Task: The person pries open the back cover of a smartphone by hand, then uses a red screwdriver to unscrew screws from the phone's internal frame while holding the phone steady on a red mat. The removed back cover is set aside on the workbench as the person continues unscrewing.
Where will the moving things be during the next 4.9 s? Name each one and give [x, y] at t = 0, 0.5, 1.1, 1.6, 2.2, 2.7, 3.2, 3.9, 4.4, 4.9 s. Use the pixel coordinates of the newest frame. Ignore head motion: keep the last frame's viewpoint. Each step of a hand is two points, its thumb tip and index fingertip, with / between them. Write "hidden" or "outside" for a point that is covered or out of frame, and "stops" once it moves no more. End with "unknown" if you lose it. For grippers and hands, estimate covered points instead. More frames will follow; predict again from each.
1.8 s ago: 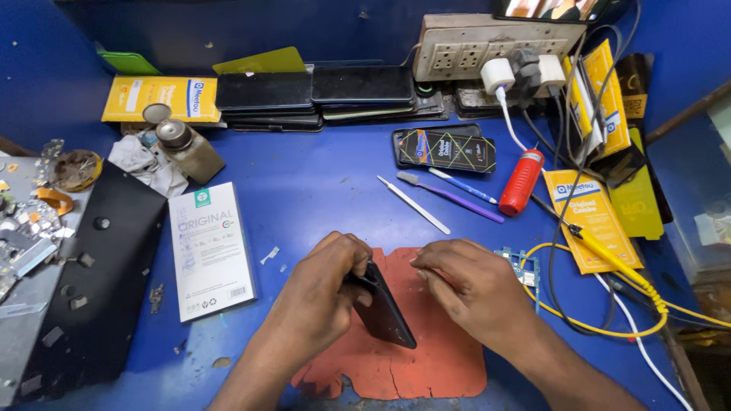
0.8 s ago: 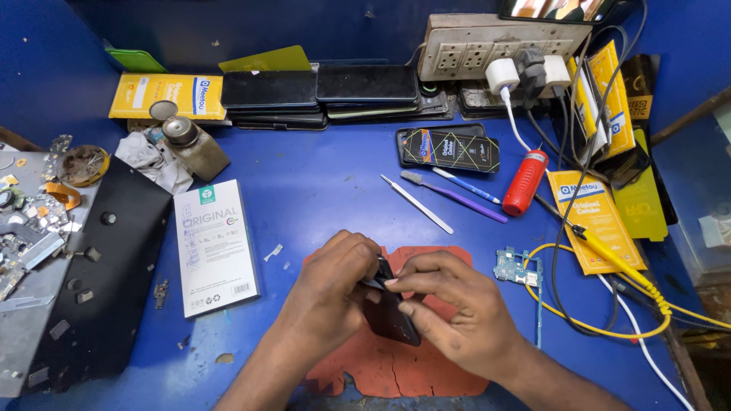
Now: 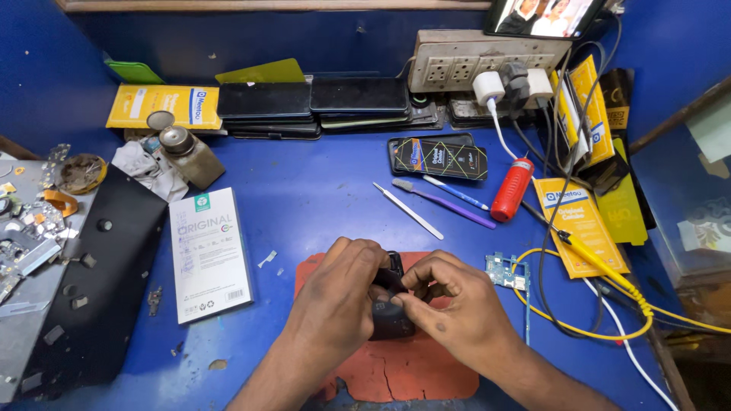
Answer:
black smartphone body: [391, 292] [363, 282] [307, 287] [340, 282] [343, 285] [353, 286] [372, 265] [360, 253] [352, 242] [352, 243]
dark gray phone back cover: [391, 314] [361, 306] [307, 297] [339, 300] [340, 309] [350, 311] [376, 270] [368, 268] [357, 255] [357, 257]
left hand: [369, 290]/[382, 263] [347, 283]/[352, 261] [304, 282]/[302, 248] [329, 282]/[355, 251] [346, 290]/[358, 252] [363, 303]/[367, 257] [357, 296]/[366, 276] [341, 280]/[347, 267] [327, 269]/[338, 256] [327, 265]/[336, 254]
right hand: [400, 301]/[406, 287] [376, 300]/[384, 292] [319, 276]/[319, 257] [354, 292]/[356, 267] [352, 302]/[342, 279] [366, 310]/[353, 301] [405, 258]/[407, 248] [383, 269]/[387, 263] [389, 252]/[396, 230] [384, 255]/[405, 221]

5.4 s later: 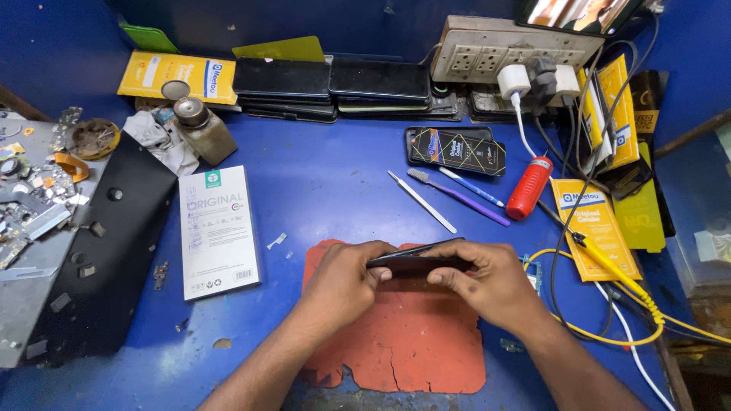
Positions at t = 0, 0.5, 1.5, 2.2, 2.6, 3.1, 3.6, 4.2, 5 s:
black smartphone body: [416, 251] [419, 249] [432, 259] [431, 265] [425, 269] [425, 263] [419, 268] [414, 273] [411, 269]
dark gray phone back cover: [418, 264] [421, 266] [420, 270] [418, 284] [424, 270] [416, 276] [411, 284] [404, 292] [392, 308]
left hand: [386, 270]/[396, 257] [394, 265]/[402, 254] [399, 275]/[409, 260] [387, 279]/[405, 261] [384, 250]/[415, 241] [381, 240]/[422, 244] [382, 240]/[420, 246] [394, 261]/[422, 255] [388, 250]/[406, 249]
right hand: [433, 276]/[427, 257] [431, 275]/[434, 269] [425, 283]/[437, 270] [425, 299]/[442, 294] [435, 274]/[442, 264] [424, 292]/[441, 283] [425, 300]/[442, 295] [419, 303]/[431, 294] [410, 318]/[419, 318]

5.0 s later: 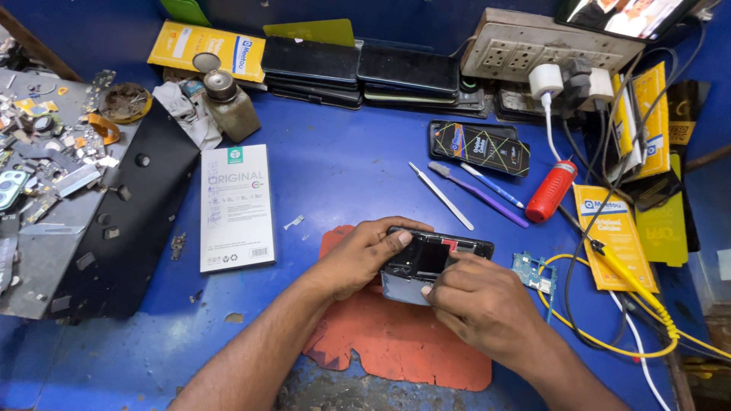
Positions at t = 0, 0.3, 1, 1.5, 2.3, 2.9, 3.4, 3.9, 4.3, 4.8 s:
black smartphone body: [436, 253] [447, 256] [450, 255] [446, 248] [433, 245] [425, 288] [438, 291] stops
dark gray phone back cover: [413, 291] [423, 289] [438, 282] [427, 282] [485, 263] [501, 217] [435, 230] [414, 248] [401, 250] [419, 256]
red screwdriver: [551, 192] [551, 192] [551, 192] [551, 192] [551, 192] [551, 192] [551, 192] [566, 187] [626, 226] [542, 238]
left hand: [413, 232]/[429, 234] [422, 238]/[436, 236] [425, 259]/[441, 243] [421, 253]/[435, 234] [414, 244]/[426, 227] [405, 258]/[403, 247] [440, 231]/[451, 226] [420, 240]/[431, 202] [404, 245]/[420, 191] [424, 230]/[436, 178]
right hand: [431, 303]/[442, 304] [440, 303]/[445, 295] [455, 300]/[467, 292] [446, 304]/[455, 296] [478, 291]/[476, 269] [528, 240]/[541, 245] [458, 302]/[464, 281] [553, 204]/[578, 174] [644, 232]/[649, 208] [570, 219]/[529, 200]

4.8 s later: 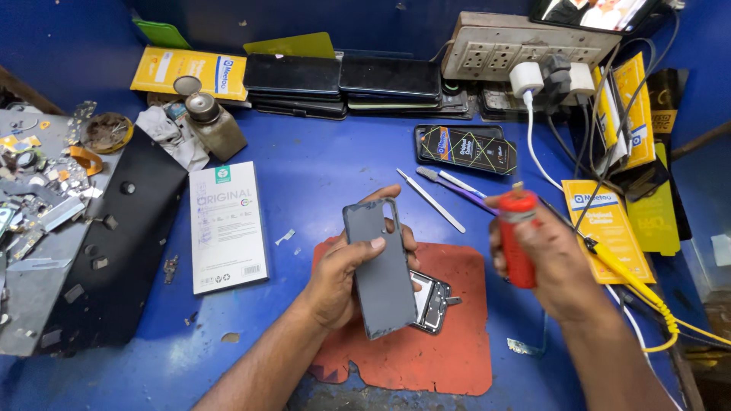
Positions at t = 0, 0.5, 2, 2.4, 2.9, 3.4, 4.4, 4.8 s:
dark gray phone back cover: [380, 268] [375, 270] [352, 263] [355, 267] [369, 275] [370, 283] [371, 289] [363, 285]
red screwdriver: [519, 237] [478, 239] [468, 243] [472, 241] [466, 243] [465, 245] [475, 243] [475, 241]
left hand: [380, 243]/[396, 188] [377, 228]/[392, 199] [350, 217]/[369, 193] [353, 223]/[375, 200] [366, 234]/[387, 208] [374, 243]/[397, 215] [377, 254]/[392, 234] [370, 253]/[397, 227]
right hand: [530, 221]/[494, 204] [458, 251]/[470, 217] [452, 257]/[462, 221] [455, 254]/[464, 220] [450, 257]/[459, 223] [450, 259]/[460, 224] [464, 259]/[473, 224] [464, 259]/[471, 223]

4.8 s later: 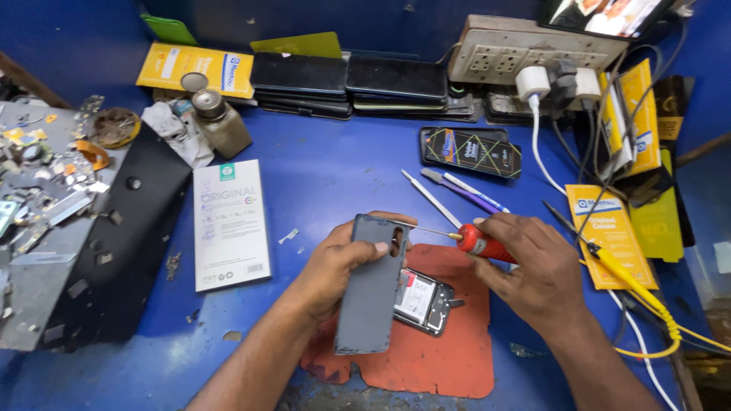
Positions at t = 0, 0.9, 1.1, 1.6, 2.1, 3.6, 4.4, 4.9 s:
dark gray phone back cover: [371, 284] [334, 323] [335, 325] [333, 328] [333, 327] [348, 259] [350, 227] [333, 222]
red screwdriver: [483, 243] [458, 275] [454, 279] [451, 286] [445, 288] [466, 288] [489, 256] [475, 257]
left hand: [380, 251]/[406, 227] [377, 293]/[386, 304] [378, 295]/[384, 305] [376, 299]/[384, 308] [375, 297]/[383, 307] [335, 212]/[361, 195] [381, 238]/[380, 201] [363, 232]/[358, 197]
right hand: [474, 260]/[483, 224] [477, 281]/[463, 264] [476, 285]/[458, 268] [472, 294]/[455, 273] [468, 291]/[448, 273] [457, 314]/[453, 268] [472, 269]/[491, 234] [465, 271]/[476, 237]

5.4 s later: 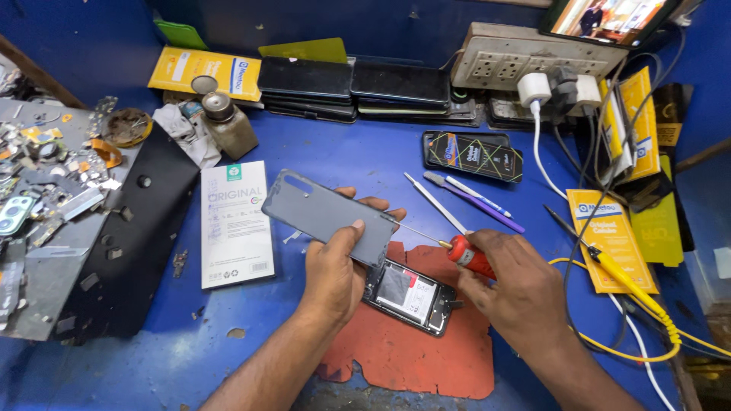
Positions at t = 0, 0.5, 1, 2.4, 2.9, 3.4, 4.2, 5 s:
dark gray phone back cover: [329, 217] [335, 217] [326, 217] [300, 212] [300, 212] [310, 212] [322, 216] [356, 229]
red screwdriver: [471, 257] [473, 254] [468, 256] [441, 282] [440, 285] [454, 274] [472, 257] [464, 261]
left hand: [359, 227]/[354, 190] [363, 229]/[357, 192] [355, 224]/[351, 190] [334, 216]/[323, 180] [331, 215]/[321, 177] [344, 216]/[335, 179] [356, 224]/[348, 185] [386, 245]/[385, 202]
right hand: [463, 270]/[471, 238] [466, 266]/[473, 235] [460, 270]/[470, 239] [435, 297]/[442, 262] [429, 300]/[437, 261] [441, 289]/[454, 254] [459, 269]/[473, 239] [455, 271]/[467, 239]

